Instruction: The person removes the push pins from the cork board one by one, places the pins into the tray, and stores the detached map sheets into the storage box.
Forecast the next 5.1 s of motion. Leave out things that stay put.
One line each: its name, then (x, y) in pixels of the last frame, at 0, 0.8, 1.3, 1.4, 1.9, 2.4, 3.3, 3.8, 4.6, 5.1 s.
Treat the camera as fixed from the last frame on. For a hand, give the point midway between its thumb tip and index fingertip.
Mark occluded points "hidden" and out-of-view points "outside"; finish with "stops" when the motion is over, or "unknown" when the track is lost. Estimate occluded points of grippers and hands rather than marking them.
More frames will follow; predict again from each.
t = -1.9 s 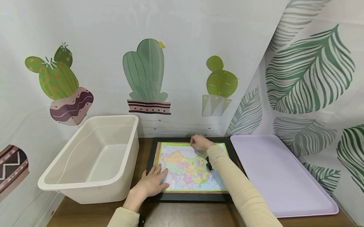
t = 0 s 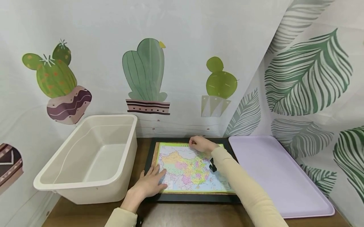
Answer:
small push pin: (190, 144) (200, 145) (214, 148) (217, 149) (234, 153) (250, 156) (263, 162) stops
right hand: (191, 147) (201, 147) (215, 151) (219, 151) (236, 155) (252, 158) (265, 163) (266, 165) (266, 165) (264, 163)

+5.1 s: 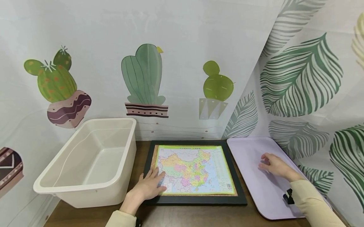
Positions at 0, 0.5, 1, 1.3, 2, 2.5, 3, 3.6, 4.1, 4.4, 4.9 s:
colorful map sheet with green border: (192, 170) (192, 170) (192, 170) (192, 170) (192, 170) (192, 170) (192, 170) (192, 169) (192, 168) (192, 167) (193, 162)
right hand: (261, 164) (261, 156) (254, 153) (246, 151) (232, 152) (225, 156) (224, 157) (226, 154) (226, 155) (226, 153) (229, 151)

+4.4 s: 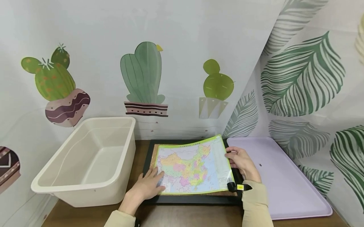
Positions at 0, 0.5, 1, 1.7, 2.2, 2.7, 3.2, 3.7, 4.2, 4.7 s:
colorful map sheet with green border: (192, 167) (192, 162) (196, 154) (195, 150) (195, 148) (192, 148) (181, 142) (168, 143) (153, 144) (138, 144)
left hand: (164, 181) (161, 174) (160, 164) (131, 163) (108, 178) (90, 186) (88, 189) (90, 189) stops
right hand: (225, 153) (229, 151) (233, 148) (236, 144) (236, 142) (233, 141) (225, 139) (213, 139) (199, 136) (181, 129)

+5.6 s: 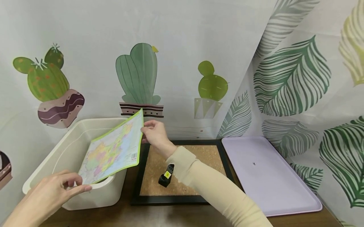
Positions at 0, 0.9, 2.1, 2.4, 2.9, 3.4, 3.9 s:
colorful map sheet with green border: (115, 151) (111, 157) (109, 162) stops
left hand: (85, 190) (86, 191) (87, 191) (87, 191) (90, 183) (120, 167) (160, 169)
right hand: (142, 127) (130, 131) (128, 130) (130, 133) (148, 142) (173, 151) (194, 154)

